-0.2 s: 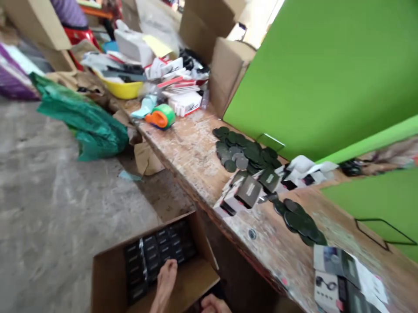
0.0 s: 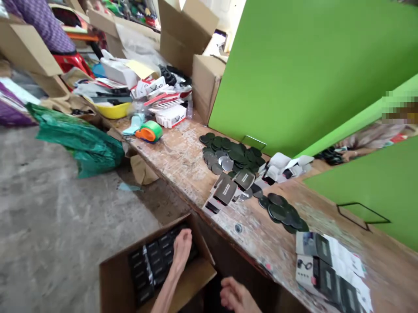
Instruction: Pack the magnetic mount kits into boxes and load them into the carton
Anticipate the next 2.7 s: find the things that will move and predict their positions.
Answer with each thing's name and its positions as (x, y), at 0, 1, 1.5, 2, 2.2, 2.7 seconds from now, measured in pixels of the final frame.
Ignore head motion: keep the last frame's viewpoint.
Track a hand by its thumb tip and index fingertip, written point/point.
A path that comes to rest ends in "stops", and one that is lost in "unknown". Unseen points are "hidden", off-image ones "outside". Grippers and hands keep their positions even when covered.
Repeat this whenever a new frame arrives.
black and white mount kit box: (317, 277) (317, 277) (317, 277) (317, 277) (317, 277) (307, 267)
left hand: (189, 232)/(193, 233) (57, 282)/(77, 266) outside outside/(211, 306) (297, 305)/(279, 293) (256, 203)/(240, 182)

